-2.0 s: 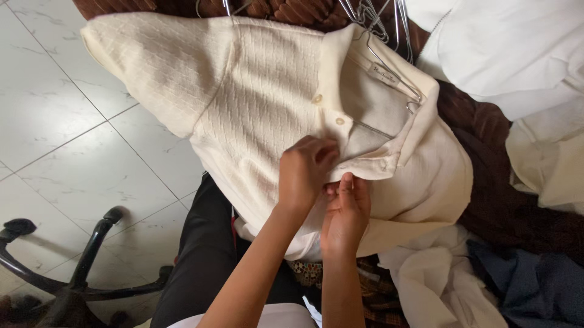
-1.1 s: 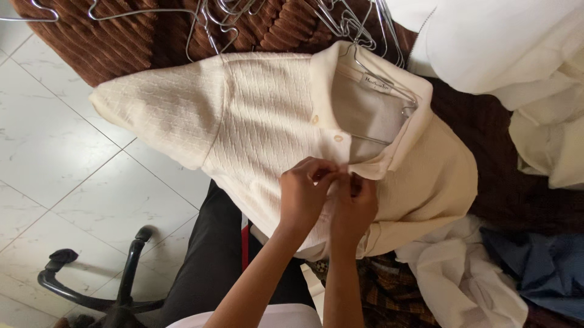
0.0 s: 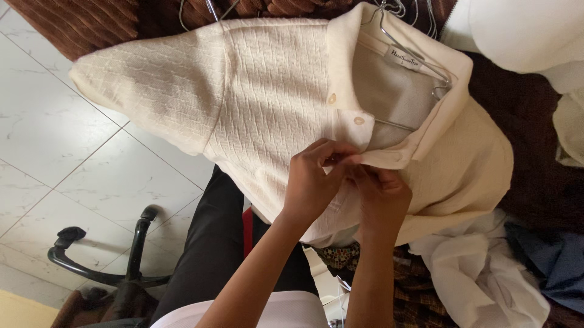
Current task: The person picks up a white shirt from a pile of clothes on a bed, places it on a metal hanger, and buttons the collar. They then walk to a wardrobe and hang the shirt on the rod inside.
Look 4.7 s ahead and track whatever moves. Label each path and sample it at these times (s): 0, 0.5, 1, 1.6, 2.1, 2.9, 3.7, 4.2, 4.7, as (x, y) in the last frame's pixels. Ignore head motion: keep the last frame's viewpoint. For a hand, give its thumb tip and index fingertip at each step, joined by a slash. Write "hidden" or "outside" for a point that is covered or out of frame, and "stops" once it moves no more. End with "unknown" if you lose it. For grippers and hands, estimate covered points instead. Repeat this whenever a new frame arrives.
cream knit polo shirt: (324, 137) (324, 136) (326, 138) (327, 141) (321, 140) (338, 149) stops
left hand: (356, 162)/(353, 150) (345, 157)/(348, 149) (341, 156)/(343, 145) (349, 159)/(337, 143) (346, 153)/(335, 139) (376, 120)/(367, 118) (364, 127)/(363, 122) (360, 120)/(365, 117) (369, 113)/(361, 113)
right hand: (357, 167)/(359, 158) (350, 170)/(355, 160) (349, 170)/(354, 163) (358, 167)/(361, 165) (359, 167)/(361, 159) (376, 142)/(376, 137) (378, 142)/(378, 128) (374, 130)/(377, 122) (368, 128)/(364, 127)

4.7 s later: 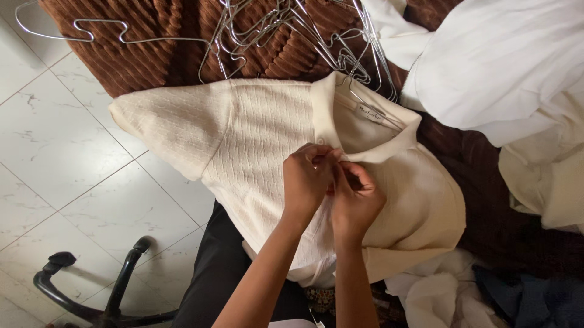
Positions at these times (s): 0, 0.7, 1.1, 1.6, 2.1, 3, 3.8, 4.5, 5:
metal wire hanger: (370, 108) (370, 108) (370, 108) (370, 108) (370, 108) (370, 108) (370, 108) (353, 91) (361, 99)
left hand: (339, 151)/(334, 152) (334, 140)/(336, 142) (342, 145)/(336, 131) (341, 148)/(329, 146) (338, 159)/(329, 153) (334, 150)/(330, 154) (318, 154)/(316, 158) (247, 146)/(248, 143) (168, 153)/(186, 160)
right hand: (339, 164)/(336, 163) (341, 154)/(341, 153) (354, 155)/(348, 155) (350, 158)/(355, 157) (355, 162)/(356, 160) (345, 158)/(347, 149) (343, 140)/(345, 138) (338, 81)/(348, 77) (343, 100)/(351, 101)

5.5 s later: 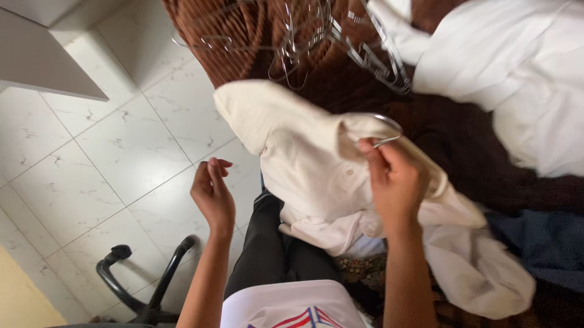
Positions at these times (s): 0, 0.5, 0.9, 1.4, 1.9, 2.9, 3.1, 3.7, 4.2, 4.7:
cream knit polo shirt: (333, 173) outside hidden hidden hidden outside outside outside outside outside
metal wire hanger: (374, 146) (295, 307) hidden hidden hidden outside outside outside outside hidden
left hand: (215, 158)/(229, 167) outside unknown
right hand: (361, 142)/(363, 141) outside unknown

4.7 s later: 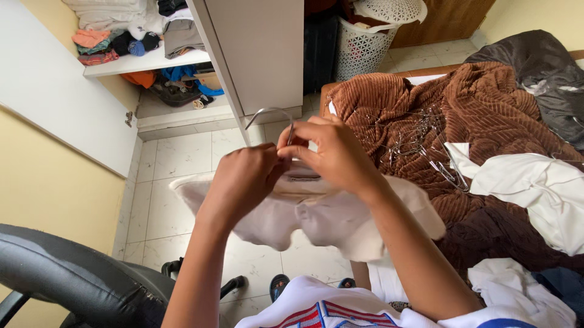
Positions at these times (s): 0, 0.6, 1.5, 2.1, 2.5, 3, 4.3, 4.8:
cream knit polo shirt: (306, 211) (313, 182) (317, 215) (314, 206) (352, 196) (361, 198) (318, 176) (311, 182)
metal wire hanger: (290, 155) (302, 129) (318, 146) (349, 141) (399, 133) (405, 127) (339, 95) (339, 93)
left hand: (286, 166)/(281, 161) (309, 128)/(299, 136) (321, 147)/(303, 157) (322, 146)/(311, 127) (301, 130)/(300, 127) (325, 125)/(324, 121) (316, 100)/(312, 94) (301, 103)/(303, 91)
right hand: (286, 153)/(287, 144) (386, 144)/(389, 132) (376, 155)/(380, 143) (361, 148)/(356, 141) (397, 142)/(391, 134) (416, 132)/(411, 123) (373, 116)/(365, 103) (364, 105)/(363, 88)

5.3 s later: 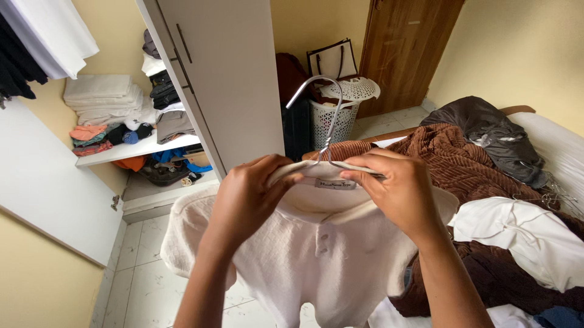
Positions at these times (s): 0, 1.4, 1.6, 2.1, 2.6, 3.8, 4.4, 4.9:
cream knit polo shirt: (315, 246) (333, 231) (334, 233) (334, 240) (318, 264) (309, 251) (313, 266) (297, 260)
metal wire hanger: (325, 157) (336, 157) (325, 159) (331, 152) (334, 184) (328, 199) (318, 197) (306, 211)
left hand: (296, 178)/(290, 167) (289, 196)/(279, 184) (292, 181)/(285, 179) (299, 174)/(289, 174) (322, 216)/(316, 216) (361, 249)/(331, 209) (286, 249)/(274, 256) (308, 213)/(300, 209)
right hand: (345, 172)/(345, 159) (359, 164)/(363, 143) (351, 169)/(363, 159) (353, 165)/(370, 160) (329, 195)/(335, 185) (332, 202)/(325, 195) (317, 200)/(314, 201) (308, 220)/(299, 208)

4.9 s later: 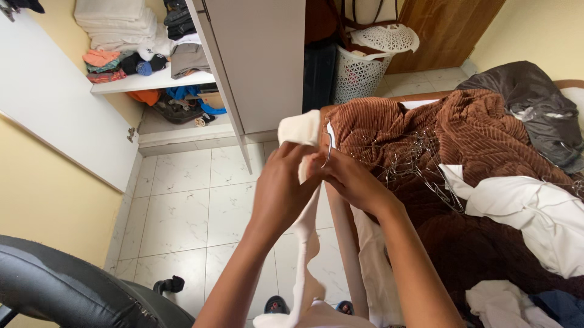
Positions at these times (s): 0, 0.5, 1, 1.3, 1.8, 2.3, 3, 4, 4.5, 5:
cream knit polo shirt: (306, 214) (314, 233) (312, 234) (310, 233) (299, 220) (304, 239) (333, 226) (346, 230) (353, 234) (366, 237)
metal wire hanger: (321, 166) (317, 171) (301, 169) (297, 169) (289, 172) (295, 184) (368, 180) (379, 187) (378, 190) (369, 196)
left hand: (325, 169)/(316, 162) (346, 155)/(344, 160) (319, 143)/(318, 144) (312, 142)/(311, 140) (305, 145)/(304, 140) (310, 151)/(308, 151) (357, 202)/(359, 163) (334, 202)/(327, 170) (326, 199)/(305, 195) (312, 212)/(318, 195)
right hand: (322, 175)/(315, 162) (312, 217)/(315, 174) (326, 245)/(315, 209) (319, 236)/(327, 186) (304, 222)/(308, 189) (324, 213)/(319, 196) (369, 173)/(360, 178) (390, 159)/(374, 164) (387, 159)/(372, 163) (375, 168)/(359, 172)

